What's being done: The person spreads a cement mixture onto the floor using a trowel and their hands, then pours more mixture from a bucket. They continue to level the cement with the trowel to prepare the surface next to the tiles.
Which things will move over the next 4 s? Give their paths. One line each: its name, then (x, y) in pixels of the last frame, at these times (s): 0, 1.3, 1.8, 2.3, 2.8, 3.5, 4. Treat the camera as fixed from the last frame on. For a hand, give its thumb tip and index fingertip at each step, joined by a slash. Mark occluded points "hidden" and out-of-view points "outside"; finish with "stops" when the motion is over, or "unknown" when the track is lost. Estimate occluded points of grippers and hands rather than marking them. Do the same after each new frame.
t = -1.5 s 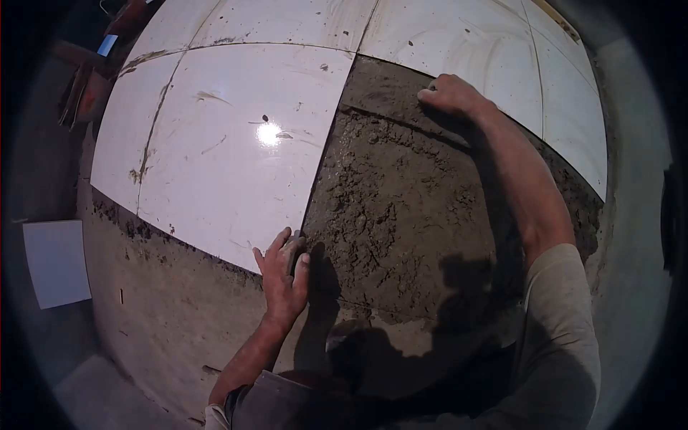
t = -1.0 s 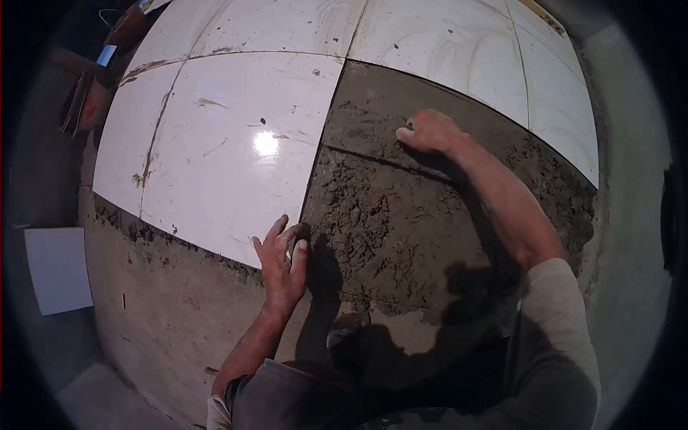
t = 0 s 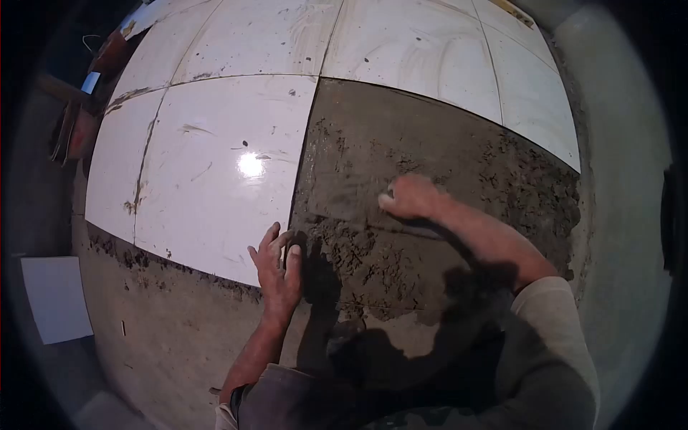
rectangular metal trowel: (378, 202) (494, 150) (482, 143) (494, 142) (556, 212) (566, 294) (542, 289)
left hand: (293, 252)/(288, 236) (357, 229)/(351, 216) (384, 268)/(378, 251) (384, 275)/(378, 260) (384, 236)/(382, 221) (385, 239)/(379, 221) (409, 294)/(402, 271)
right hand: (385, 200)/(399, 197) (501, 144)/(506, 147) (486, 137)/(491, 139) (500, 136)/(505, 138) (562, 211)/(567, 221) (560, 299)/(565, 304) (540, 277)/(539, 285)

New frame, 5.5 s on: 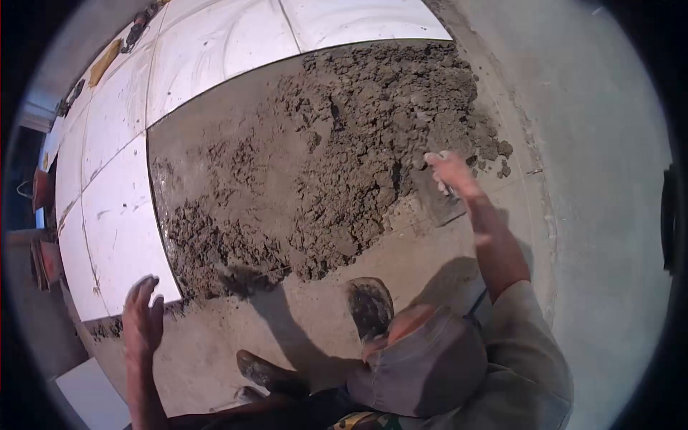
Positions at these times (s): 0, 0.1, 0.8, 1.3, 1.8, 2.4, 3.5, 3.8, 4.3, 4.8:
rectangular metal trowel: (432, 177) (442, 179) (335, 189) (302, 181) (230, 234) (202, 198) (209, 267) (202, 255) (218, 267) (235, 276)
left hand: (158, 298)/(154, 280) (159, 277)/(156, 260) (305, 276)/(294, 284) (290, 289)/(291, 297) (245, 287)/(253, 287) (224, 306)/(225, 304) (202, 298)/(205, 299) (200, 297)/(205, 298) (197, 307)/(215, 300) (196, 315)/(206, 300)
right hand: (429, 157)/(434, 168) (437, 161)/(444, 174) (328, 195)/(345, 191) (306, 187)/(323, 176) (232, 243)/(244, 227) (195, 201)/(210, 187) (213, 269)/(221, 248) (207, 258)/(213, 238) (225, 268)/(231, 248) (242, 278)/(247, 258)

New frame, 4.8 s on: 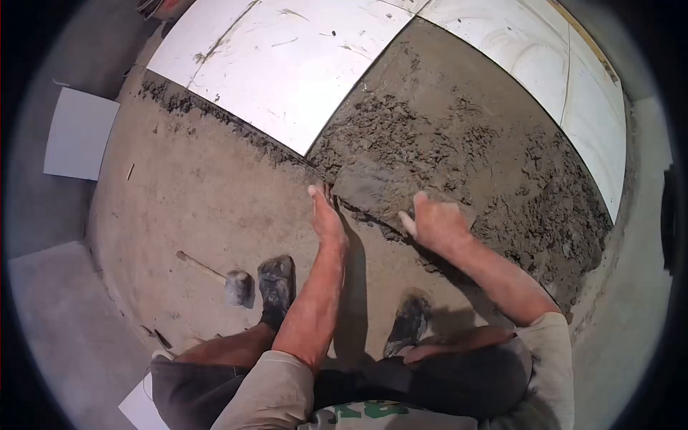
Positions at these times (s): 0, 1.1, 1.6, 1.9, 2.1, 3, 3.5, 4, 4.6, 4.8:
rectangular metal trowel: (398, 206) (436, 122) (403, 136) (376, 169) (377, 164) (433, 105) (402, 130) (476, 105) (458, 132) (465, 167)
left hand: (309, 188)/(319, 182) (275, 185)/(266, 186) (288, 184)/(266, 180) stops
right hand: (404, 216)/(425, 208) (433, 124)/(453, 123) (404, 131)/(425, 130) (381, 175)/(403, 171) (379, 172)/(401, 169) (436, 108)/(455, 115) (403, 137)/(424, 134) (477, 107)/(494, 115) (460, 142)/(478, 143) (465, 163)/(480, 170)

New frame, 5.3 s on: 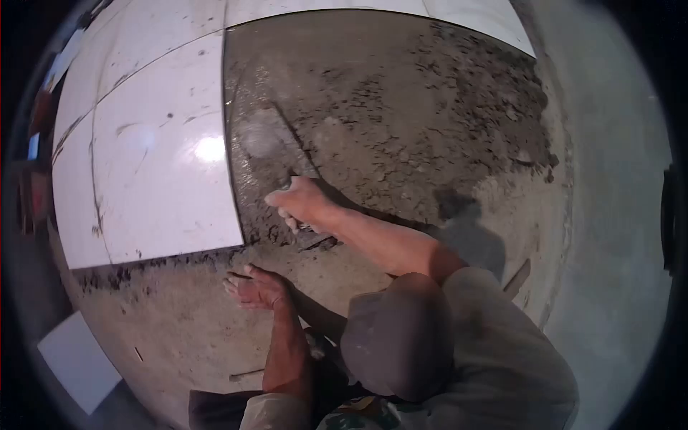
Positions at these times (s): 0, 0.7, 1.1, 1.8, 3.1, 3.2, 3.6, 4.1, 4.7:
rectangular metal trowel: (288, 177) (430, 146) (442, 161) (319, 180) (457, 86) (472, 106) (356, 83) (370, 80) (451, 119)
left hand: (249, 264)/(228, 275) (236, 259)/(217, 271) (236, 261)/(216, 272) (235, 262)/(226, 268) (232, 261)/(212, 271) (235, 264)/(215, 274) (231, 264)/(213, 275) (242, 262)/(227, 271) (250, 262)/(243, 271)
right hand: (275, 200)/(286, 210) (427, 165)/(434, 177) (439, 171)/(438, 177) (327, 206)/(338, 193) (465, 102)/(471, 99) (480, 119)/(485, 118) (359, 80)/(360, 86) (379, 70)/(368, 83) (460, 113)/(448, 117)

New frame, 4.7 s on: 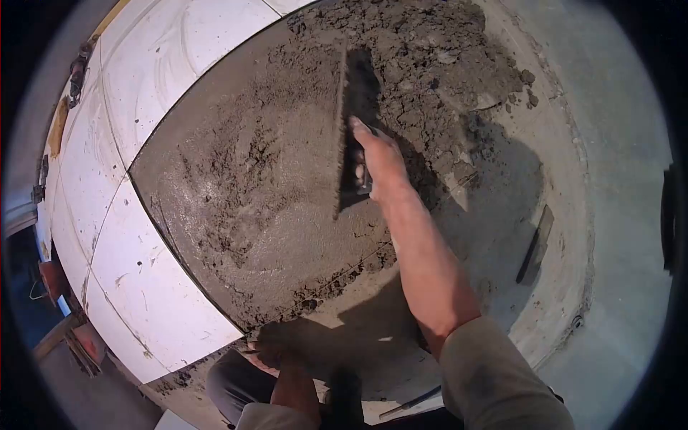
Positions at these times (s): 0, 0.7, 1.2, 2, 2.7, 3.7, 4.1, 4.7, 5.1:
rectangular metal trowel: (350, 134) (262, 100) (283, 137) (379, 200) (428, 213) (514, 144) (490, 164) (479, 207) (475, 188)
left hand: (266, 334)/(265, 342) (251, 340)/(245, 354) (252, 338)/(256, 349) (252, 338)/(251, 350) (249, 338)/(245, 352) (248, 342)/(243, 354) unknown
right hand: (355, 122)/(349, 131) (271, 83)/(275, 102) (289, 120)/(288, 141) (389, 195)/(380, 202) (448, 209)/(434, 224) (504, 143)/(518, 139) (487, 150)/(497, 167) (476, 238)/(485, 226) (484, 202)/(495, 200)

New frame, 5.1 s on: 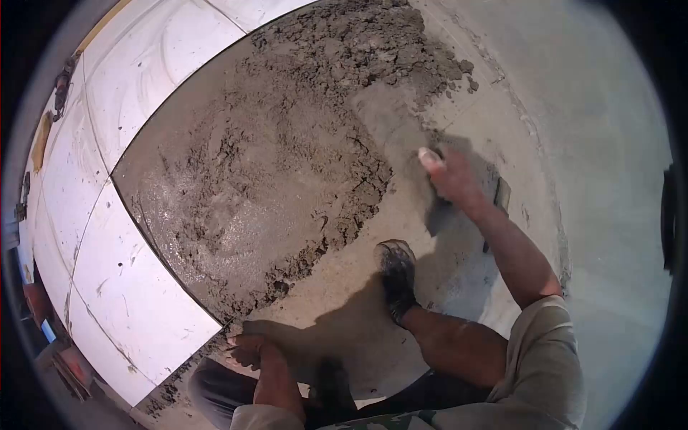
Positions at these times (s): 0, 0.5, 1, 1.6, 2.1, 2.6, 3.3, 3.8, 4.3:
rectangular metal trowel: (414, 153) (398, 179) (395, 197) (341, 164) (283, 153) (337, 167) (333, 181) (321, 128) (348, 163)
right hand: (423, 161)/(436, 161) (402, 184)/(420, 184) (402, 198)/(416, 201) (330, 163)/(332, 188) (279, 134)/(288, 155) (343, 174)/(361, 155) (338, 186)/(356, 166) (326, 134)/(348, 120) (346, 166)/(352, 174)

